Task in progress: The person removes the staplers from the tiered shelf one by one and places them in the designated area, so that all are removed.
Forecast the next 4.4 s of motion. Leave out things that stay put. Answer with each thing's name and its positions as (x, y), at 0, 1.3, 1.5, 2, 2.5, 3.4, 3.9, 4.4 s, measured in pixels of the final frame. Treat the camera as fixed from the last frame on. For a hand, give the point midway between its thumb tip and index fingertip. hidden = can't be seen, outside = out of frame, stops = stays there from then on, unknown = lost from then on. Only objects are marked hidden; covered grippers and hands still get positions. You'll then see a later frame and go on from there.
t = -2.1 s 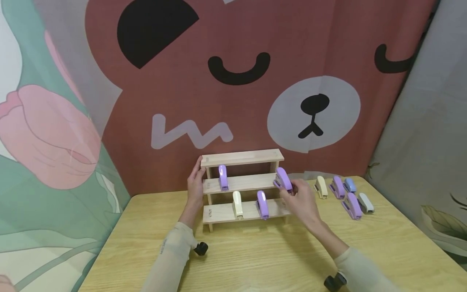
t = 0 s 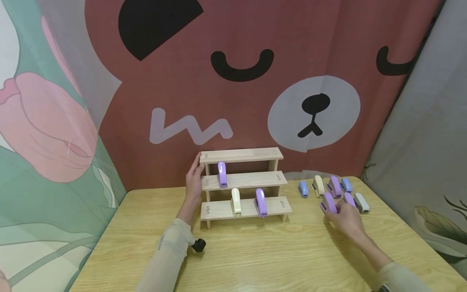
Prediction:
right hand: (332, 214) (339, 200) (338, 194) (319, 184) (294, 183) (252, 187) (233, 186) (224, 181)

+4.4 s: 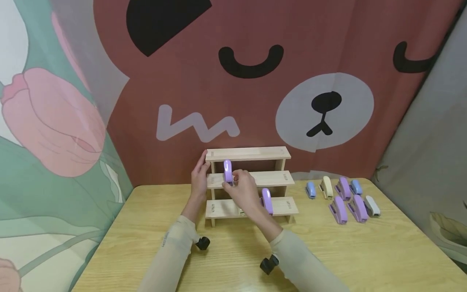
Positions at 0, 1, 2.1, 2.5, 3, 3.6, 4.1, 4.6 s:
purple stapler: (228, 172) (228, 172) (235, 171) (248, 174) (272, 177) (298, 184) (315, 192) (320, 200)
right hand: (229, 180) (229, 181) (234, 181) (248, 183) (271, 187) (300, 193) (316, 204) (322, 211)

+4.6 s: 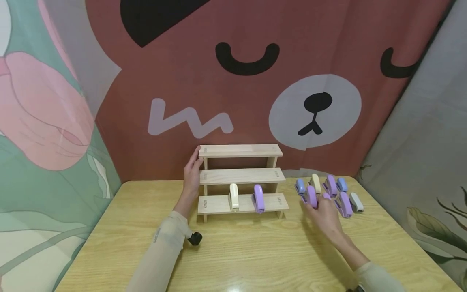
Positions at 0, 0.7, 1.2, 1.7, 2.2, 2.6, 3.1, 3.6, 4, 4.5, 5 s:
right hand: (311, 207) (314, 212) (314, 213) (315, 196) (299, 194) (280, 197) (266, 199) (263, 202) stops

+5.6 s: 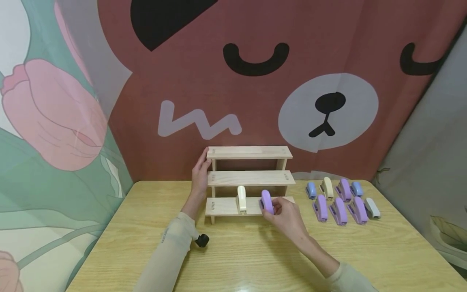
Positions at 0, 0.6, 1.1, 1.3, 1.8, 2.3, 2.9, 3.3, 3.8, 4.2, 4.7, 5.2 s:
purple stapler: (267, 202) (276, 206) (300, 209) (314, 210) (340, 213) (360, 223) (374, 234) stops
right hand: (269, 210) (278, 214) (303, 216) (316, 218) (344, 223) (365, 230) (379, 240) (379, 241) (380, 237) (382, 231) (360, 224) (320, 219)

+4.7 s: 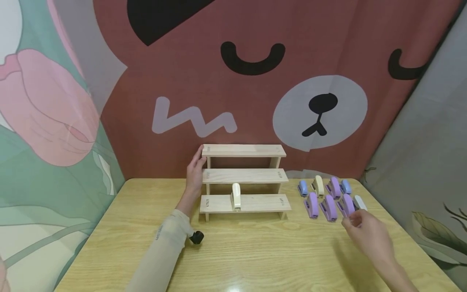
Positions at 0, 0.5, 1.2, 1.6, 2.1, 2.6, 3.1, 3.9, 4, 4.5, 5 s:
cream stapler: (236, 196) (236, 196) (236, 196) (236, 196) (236, 195) (236, 194) (236, 195) (259, 197) (269, 199) (305, 208) (336, 216)
right hand: (349, 220) (312, 215) (265, 214) (243, 209) (238, 202) (237, 203) (237, 204) (261, 206) (271, 209) (308, 216) (337, 225)

